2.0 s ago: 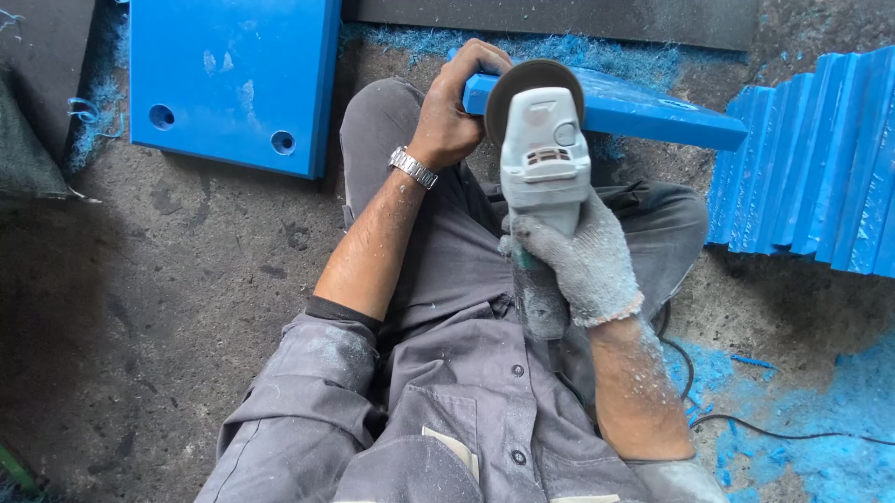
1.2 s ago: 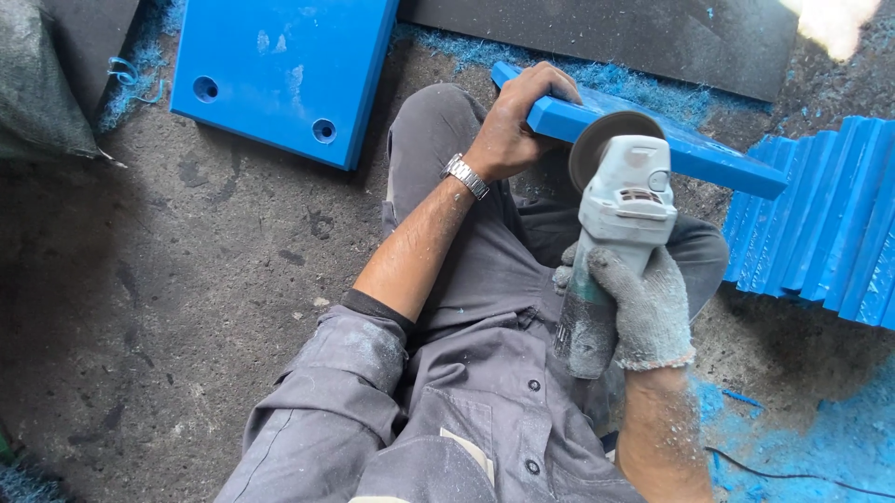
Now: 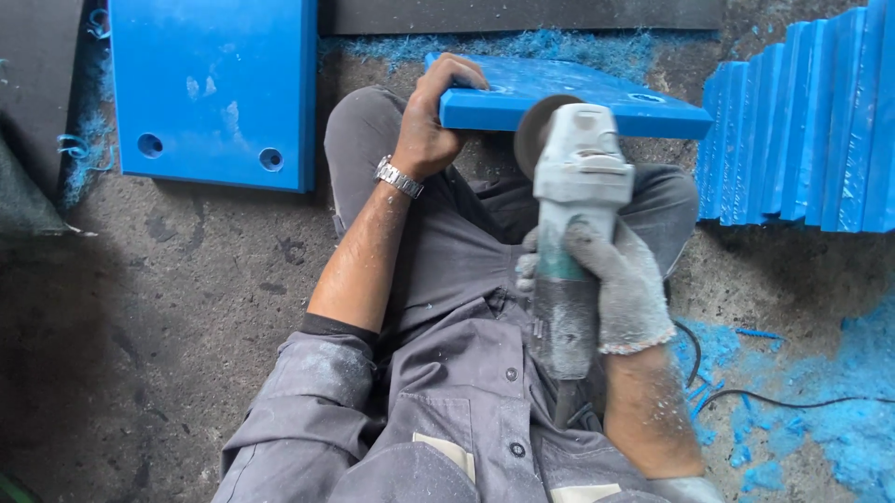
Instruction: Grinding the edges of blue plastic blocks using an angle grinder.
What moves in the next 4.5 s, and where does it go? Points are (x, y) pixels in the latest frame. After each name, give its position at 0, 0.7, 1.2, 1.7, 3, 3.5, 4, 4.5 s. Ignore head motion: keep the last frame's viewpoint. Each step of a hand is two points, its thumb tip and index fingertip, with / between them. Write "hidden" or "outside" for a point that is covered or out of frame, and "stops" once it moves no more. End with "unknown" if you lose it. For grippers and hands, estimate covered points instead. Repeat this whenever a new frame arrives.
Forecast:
angle grinder: (575, 231) (744, 333) (691, 368) (719, 363) (659, 251) (616, 225) (614, 228) (589, 234)
blue plastic block with corner holes: (566, 102) (589, 105) (613, 103) (555, 46) hidden (224, 170) (239, 155) (232, 112)
left hand: (483, 117)/(480, 91) (485, 100)/(516, 67) (752, 129)/(757, 77) (693, 49)/(639, 31) unknown
right hand: (568, 232)/(551, 215) (766, 346)/(743, 306) (681, 384)/(690, 352) (705, 379)/(719, 348) (661, 286)/(655, 242) (622, 262)/(603, 223) (609, 263)/(595, 227) (597, 271)/(576, 225)

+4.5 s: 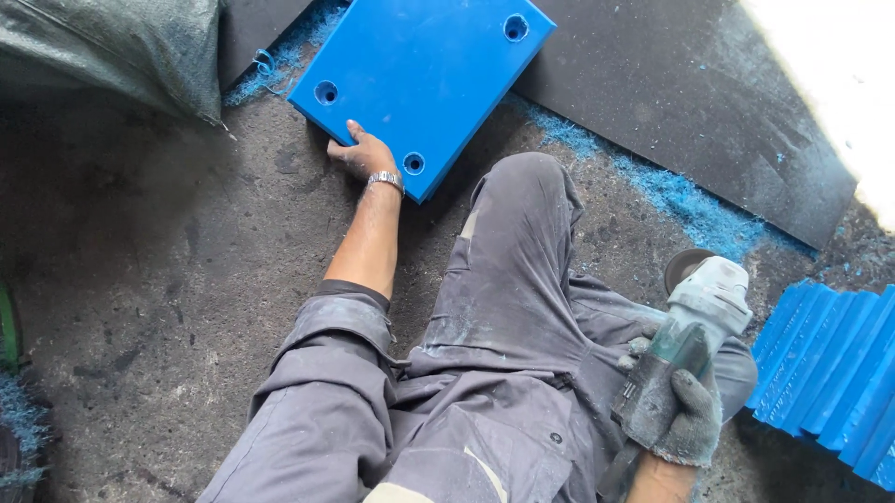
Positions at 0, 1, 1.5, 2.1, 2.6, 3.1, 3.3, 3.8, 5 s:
angle grinder: (685, 342) (703, 347) (697, 348) (698, 344) (753, 394) outside outside outside outside
blue plastic block with corner holes: (420, 63) (422, 43) (417, 45) (416, 50) (494, 71) stops
left hand: (353, 120)/(331, 136) (463, 132)/(468, 84) (460, 127)/(459, 81) (366, 93)/(335, 120) (590, 268)/(595, 255) outside outside outside unknown
right hand: (679, 379)/(672, 328) (694, 383)/(696, 327) (688, 387)/(679, 334) (686, 381)/(679, 331) (733, 431)/(749, 380) outside outside outside outside

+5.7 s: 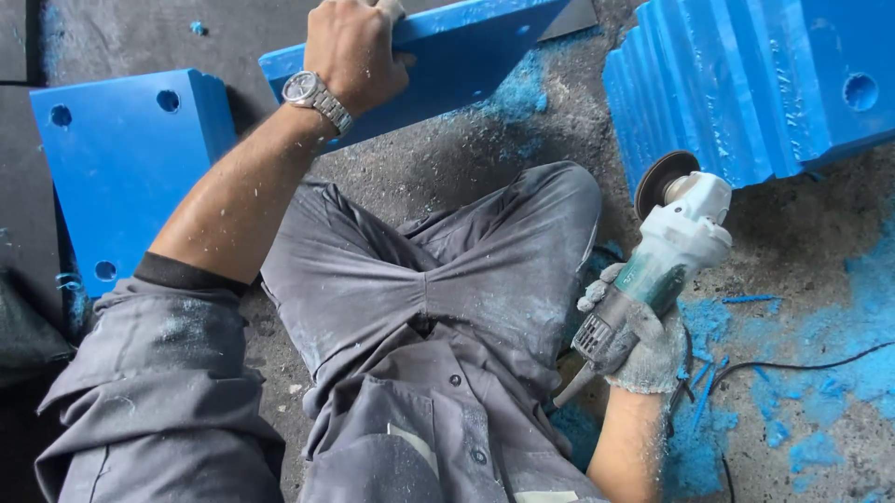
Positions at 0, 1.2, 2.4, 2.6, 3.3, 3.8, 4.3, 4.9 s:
angle grinder: (657, 263) (576, 203) (465, 208) (531, 205) (551, 217) (518, 200) (501, 199) (425, 203)
blue plastic block with corner holes: (427, 67) (394, 158) (380, 159) (381, 156) (424, 156) (426, 143) stops
left hand: (402, 64)/(386, 30) (385, 177)/(364, 151) (384, 175)/(357, 151) (381, 177)/(355, 150) (367, 181)/(336, 164) (377, 180)/(341, 163) (374, 178)/(340, 161) (369, 178)/(340, 158)
right hand: (635, 312)/(640, 255) (548, 248)/(570, 209) (457, 263)/(482, 212) (503, 255)/(529, 214) (527, 261)/(552, 211) (493, 247)/(514, 201) (474, 245)/(498, 200) (411, 264)/(427, 212)

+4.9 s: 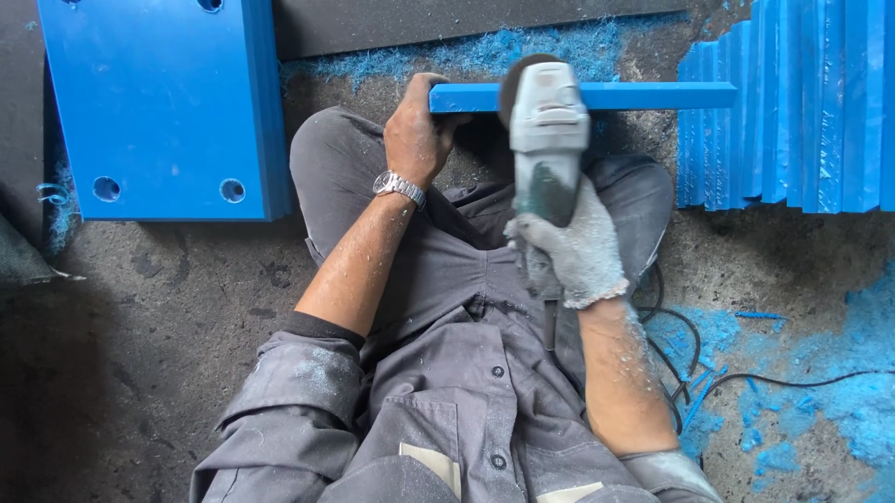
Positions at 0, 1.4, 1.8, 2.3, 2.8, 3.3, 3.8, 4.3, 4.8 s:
angle grinder: (547, 165) (538, 163) (482, 162) (520, 189) (632, 207) (751, 256) (703, 302) (728, 309) (701, 291)
blue plastic block with corner holes: (583, 96) (574, 90) (579, 89) (580, 106) (580, 116) (582, 125) (577, 138) (593, 26) (568, 89)
left hand: (462, 113)/(441, 83) (449, 108)/(429, 75) (445, 110)/(429, 76) (468, 122)/(440, 93) (471, 129)/(447, 97) (481, 131)/(457, 95) (613, 151)/(646, 123) (697, 22)/outside (491, 106)/(483, 65)
right hand: (513, 226)/(542, 174) (506, 218)/(526, 171) (468, 223)/(498, 164) (506, 237)/(519, 185) (613, 243)/(621, 198) (725, 288)/(720, 242) (694, 323)/(685, 285) (718, 334)/(710, 290) (690, 318)/(694, 273)

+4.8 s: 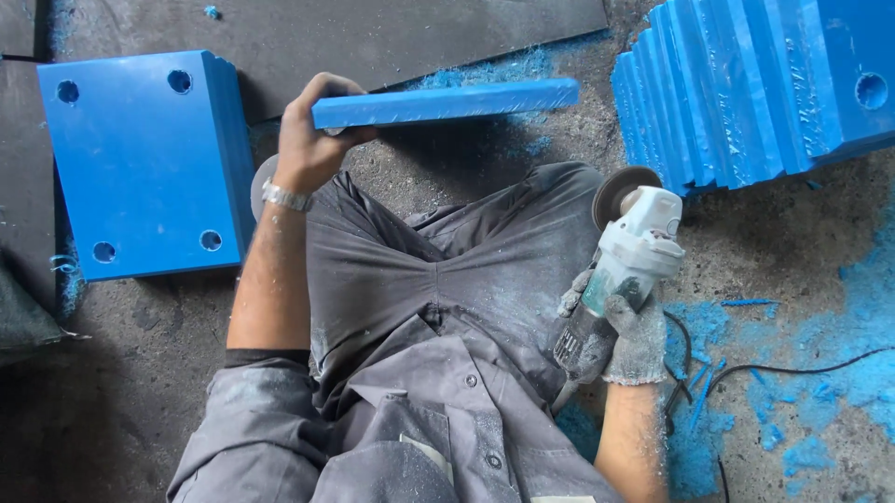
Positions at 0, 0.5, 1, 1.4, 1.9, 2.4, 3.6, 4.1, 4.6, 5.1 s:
angle grinder: (621, 272) (600, 202) (592, 188) (560, 189) (530, 190) (592, 189) (506, 204) (487, 204) (399, 213) (374, 213)
blue plastic block with corner holes: (447, 105) (435, 125) (433, 129) (426, 128) (426, 128) (432, 129) (421, 135) (422, 133) (424, 133) (417, 134)
left hand: (380, 133)/(361, 98) (385, 159)/(348, 126) (384, 164)/(348, 131) (383, 163)/(346, 131) (381, 161)/(344, 128) (382, 162)/(345, 128) (375, 165)/(337, 134) stops
right hand: (608, 301)/(617, 256) (572, 234)/(590, 186) (566, 221)/(585, 173) (528, 222)/(544, 187) (499, 224)/(515, 193) (567, 217)/(580, 178) (481, 242)/(491, 204) (462, 244)/(471, 204) (387, 264)/(399, 222) (371, 267)/(380, 222)

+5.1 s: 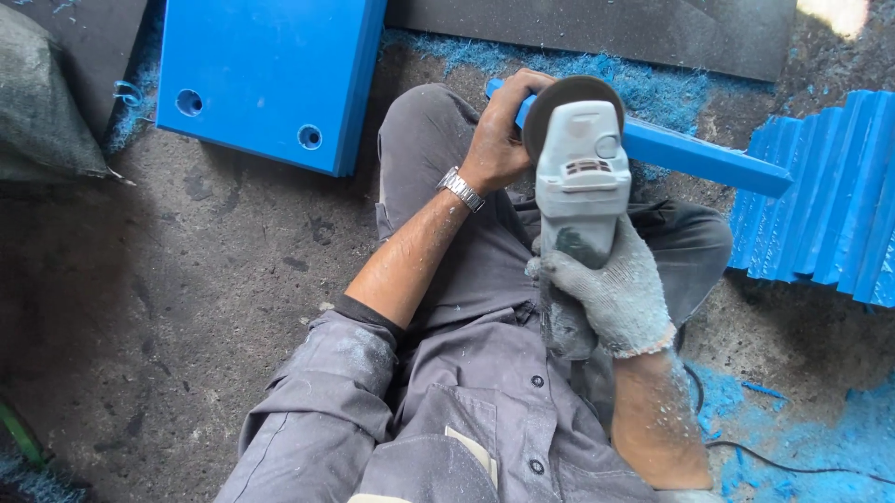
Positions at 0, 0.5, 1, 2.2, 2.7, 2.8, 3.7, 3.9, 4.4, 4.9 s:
angle grinder: (578, 207) (685, 265) (645, 262) (774, 400) (761, 400) (754, 386) (773, 262) (783, 259) (634, 205) (759, 252)
blue plastic block with corner holes: (643, 141) (645, 141) (645, 144) (642, 70) (738, 127) (674, 124) (641, 138) (643, 136) (635, 136) (634, 134)
left hand: (569, 139)/(558, 94) (573, 144)/(564, 100) (562, 142)/(555, 101) (750, 93)/(792, 57) (633, 91)/(656, 39) (572, 98)/(578, 50) (535, 125)/(533, 85) (533, 125)/(531, 85) stops
right hand: (552, 260)/(570, 216) (656, 297)/(671, 248) (639, 289)/(626, 246) (789, 398)/(779, 357) (753, 410)/(776, 367) (747, 395)/(764, 357) (771, 261)/(771, 243) (777, 253)/(773, 235) (616, 228)/(631, 207) (747, 246)/(744, 231)

